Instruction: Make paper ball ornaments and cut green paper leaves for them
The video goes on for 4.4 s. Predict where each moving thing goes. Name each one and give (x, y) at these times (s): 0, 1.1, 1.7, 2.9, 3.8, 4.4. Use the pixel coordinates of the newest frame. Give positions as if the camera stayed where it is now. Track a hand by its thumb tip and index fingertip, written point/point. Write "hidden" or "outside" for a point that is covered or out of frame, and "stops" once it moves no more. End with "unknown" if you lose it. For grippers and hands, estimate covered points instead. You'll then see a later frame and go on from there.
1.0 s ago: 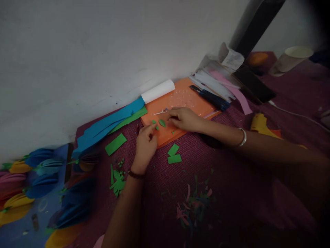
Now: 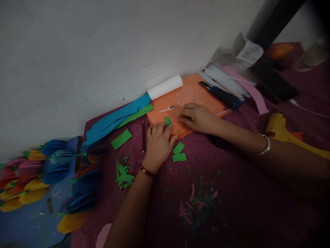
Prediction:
red pencil: (144, 136) hidden (161, 116) (184, 110) stops
left hand: (176, 136)/(173, 126) (177, 139)/(174, 134) (178, 138)/(172, 133) (179, 143)/(172, 130) (179, 142)/(173, 130) (180, 142)/(176, 130)
right hand: (182, 119)/(178, 119) (140, 129)/(135, 129) (167, 121)/(172, 120) (172, 118)/(173, 118) (172, 119)/(173, 121) (174, 121)/(176, 122)

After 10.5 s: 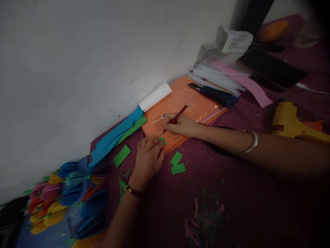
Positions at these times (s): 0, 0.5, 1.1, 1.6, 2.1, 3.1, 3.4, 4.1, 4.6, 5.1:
red pencil: (176, 118) (174, 123) (174, 123) (176, 119) (175, 121) (173, 124) stops
left hand: (163, 150)/(164, 143) (171, 158)/(168, 146) stops
right hand: (165, 127)/(167, 127) (164, 131)/(165, 134) (166, 132)/(169, 135) (167, 131)/(169, 134) (166, 131)/(169, 134) (163, 131)/(168, 134) (164, 133)/(167, 136) (166, 133)/(167, 136) (166, 133)/(169, 136) (166, 135)/(170, 138)

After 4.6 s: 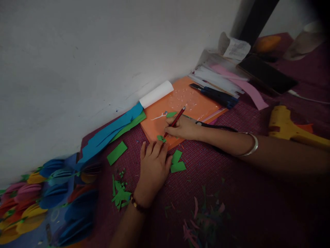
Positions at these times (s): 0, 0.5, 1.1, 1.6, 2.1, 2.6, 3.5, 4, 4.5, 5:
red pencil: (175, 121) (175, 121) (183, 108) (192, 98) (193, 100) (193, 94) (176, 120) stops
green paper leaf: (161, 138) (160, 139) (161, 141) (142, 155) (120, 172) stops
green paper leaf: (171, 114) (171, 114) (171, 114) (171, 114) (171, 114) (174, 113) (161, 142) (163, 141) (161, 139) (159, 136)
left hand: (170, 156)/(168, 144) (170, 156)/(169, 144) (159, 143)/(164, 136) (130, 153)/(128, 155) (118, 163)/(118, 167) (169, 122)/(172, 119) (160, 146)/(163, 145) (163, 155)/(167, 147) (164, 154)/(167, 143) (167, 152)/(164, 139)
right hand: (166, 130)/(169, 133) (167, 132)/(170, 135) (170, 110)/(173, 114) (177, 99)/(178, 104) (176, 102)/(177, 106) (180, 92)/(180, 98) (164, 125)/(168, 130) (166, 125)/(169, 129) (166, 128)/(169, 132) (165, 125)/(168, 129)

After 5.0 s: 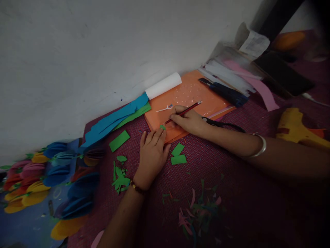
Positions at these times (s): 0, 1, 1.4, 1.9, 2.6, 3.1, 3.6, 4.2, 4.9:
red pencil: (183, 112) (178, 114) (179, 115) (180, 115) (181, 114) (178, 116) (180, 115) (181, 115) (191, 103)
right hand: (170, 117)/(173, 121) (168, 119)/(169, 122) (169, 120)/(172, 123) (171, 122)/(174, 125) (171, 118)/(173, 122) (168, 120)/(171, 123) (170, 120)/(173, 123) (172, 120)/(174, 123) (177, 105)/(180, 108)

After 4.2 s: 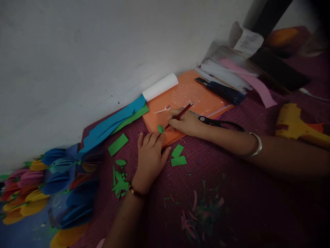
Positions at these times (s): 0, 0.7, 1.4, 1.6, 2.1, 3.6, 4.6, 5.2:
red pencil: (179, 116) (188, 103) (186, 104) (185, 104) (186, 103) (180, 111) stops
green paper leaf: (160, 129) (161, 130) (164, 139) (162, 136) (158, 128) (162, 127) stops
left hand: (170, 147)/(166, 135) (157, 134)/(160, 127) (166, 142)/(170, 137) (162, 135)/(163, 135) (161, 128)/(154, 124) (170, 142)/(167, 133) (170, 144)/(167, 132) (171, 145)/(166, 133)
right hand: (170, 121)/(172, 124) (175, 106)/(178, 109) (172, 107)/(176, 109) (172, 107)/(176, 110) (173, 108)/(176, 110) (170, 116)/(173, 119) (170, 120)/(171, 122) (171, 120)/(173, 122)

